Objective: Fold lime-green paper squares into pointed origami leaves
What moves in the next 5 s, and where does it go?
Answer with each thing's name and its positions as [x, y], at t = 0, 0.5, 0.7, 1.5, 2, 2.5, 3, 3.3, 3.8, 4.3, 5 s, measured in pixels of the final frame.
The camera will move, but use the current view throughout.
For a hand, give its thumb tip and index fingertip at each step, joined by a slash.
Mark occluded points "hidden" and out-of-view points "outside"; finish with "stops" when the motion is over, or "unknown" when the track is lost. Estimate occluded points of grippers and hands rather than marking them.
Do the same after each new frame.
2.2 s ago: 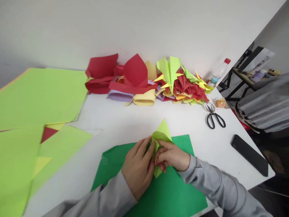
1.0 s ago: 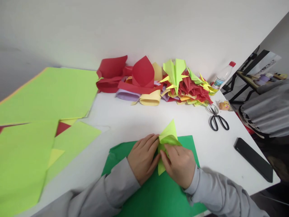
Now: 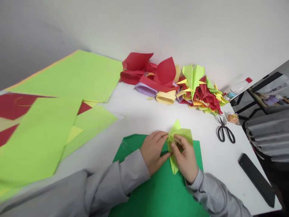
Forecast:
right hand: [173, 144]/[171, 138] [173, 144]/[173, 137] [172, 144]/[172, 137] [175, 145]/[180, 128] [176, 150]/[180, 131] [175, 156]/[172, 158] [168, 158]/[168, 156] [166, 158]/[169, 147] [168, 158]/[169, 146] [169, 157]/[169, 146] [170, 157]/[169, 149]

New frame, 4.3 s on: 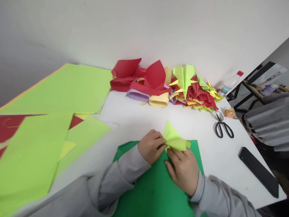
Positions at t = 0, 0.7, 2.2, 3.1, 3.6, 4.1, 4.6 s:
left hand: [166, 142]/[167, 144] [166, 143]/[167, 149] [172, 146]/[174, 148] [175, 146]/[177, 149] [176, 147]/[178, 150] [178, 146]/[180, 151] [180, 145]/[185, 149]
right hand: [167, 160]/[167, 149] [168, 161]/[166, 152] [167, 161]/[165, 152] [167, 160]/[166, 157] [167, 160]/[167, 161] stops

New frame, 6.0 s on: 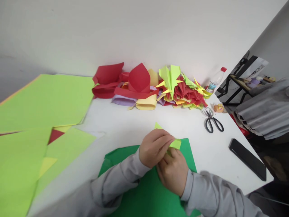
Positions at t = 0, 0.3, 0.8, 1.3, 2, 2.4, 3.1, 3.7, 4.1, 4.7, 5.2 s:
lime-green origami leaf: [173, 142] [165, 141] [165, 149] [164, 149] stops
left hand: [171, 139]/[174, 141] [164, 145]/[164, 137] [155, 143]/[155, 147] [159, 138]/[154, 141] [157, 149]/[166, 146] [157, 151]/[167, 146] [162, 142]/[163, 129] [162, 143]/[161, 128] [162, 142]/[160, 128] [161, 142]/[160, 125] [162, 142]/[162, 127]
right hand: [157, 162]/[157, 161] [157, 163]/[156, 154] [178, 145]/[174, 140] [172, 138]/[169, 144] [174, 137]/[170, 138] [173, 137]/[170, 139] [169, 137]/[165, 130] [167, 142]/[164, 132] [166, 147]/[163, 136] [165, 151]/[163, 136] [165, 151]/[163, 136]

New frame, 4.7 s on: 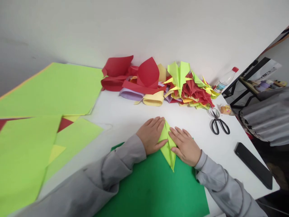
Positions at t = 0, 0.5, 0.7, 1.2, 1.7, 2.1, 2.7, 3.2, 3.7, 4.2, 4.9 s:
left hand: [167, 139]/[166, 122] [167, 139]/[168, 125] [167, 139]/[167, 125] [166, 140]/[166, 124] [166, 139]/[167, 125] [167, 139]/[167, 125] [167, 138]/[167, 124] [168, 139]/[167, 124] [168, 143]/[167, 124] [162, 151]/[168, 151] [161, 168]/[169, 158]
right hand: [170, 148]/[168, 133] [170, 149]/[168, 133] [170, 149]/[168, 133] [170, 149]/[168, 134] [170, 150]/[168, 134] [170, 151]/[168, 134] [168, 157]/[167, 136] [184, 140]/[174, 134] [183, 144]/[173, 140] [180, 146]/[171, 140] [178, 147]/[170, 142]

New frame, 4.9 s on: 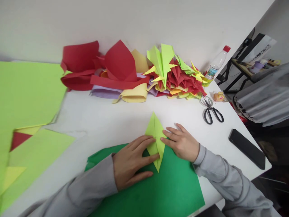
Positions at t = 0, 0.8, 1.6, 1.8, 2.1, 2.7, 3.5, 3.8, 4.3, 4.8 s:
lime-green origami leaf: [156, 140] [156, 141] [155, 141] [156, 140] [155, 140] [155, 140] [155, 146] [155, 148] stops
left hand: [151, 170]/[159, 157] [148, 175]/[159, 165] [145, 181]/[160, 171] [152, 183]/[163, 163] [153, 184]/[164, 166] [152, 183]/[164, 171] [155, 154]/[156, 139] [156, 141]/[155, 130] [153, 133]/[155, 128] [152, 136]/[155, 127]
right hand: [169, 144]/[161, 140] [170, 143]/[160, 140] [171, 143]/[161, 140] [171, 143]/[161, 140] [171, 143]/[161, 140] [171, 143]/[160, 140] [169, 150]/[160, 148] [168, 148]/[159, 147] unknown

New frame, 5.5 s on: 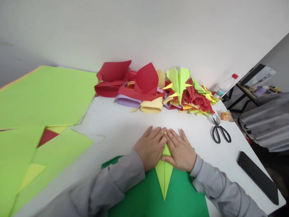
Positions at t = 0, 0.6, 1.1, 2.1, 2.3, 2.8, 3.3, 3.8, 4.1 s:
left hand: [163, 146]/[166, 138] [164, 146]/[165, 137] [164, 147]/[165, 137] [164, 146]/[165, 137] [164, 146]/[165, 137] [164, 147]/[166, 137] [164, 146]/[168, 135] [168, 153]/[168, 135] [168, 153]/[168, 134]
right hand: [160, 157]/[164, 135] [160, 158]/[164, 136] [160, 159]/[163, 136] [160, 158]/[163, 137] [160, 158]/[163, 137] [161, 158]/[164, 138] [169, 167]/[169, 147] [180, 166]/[173, 155] [180, 166]/[174, 160]

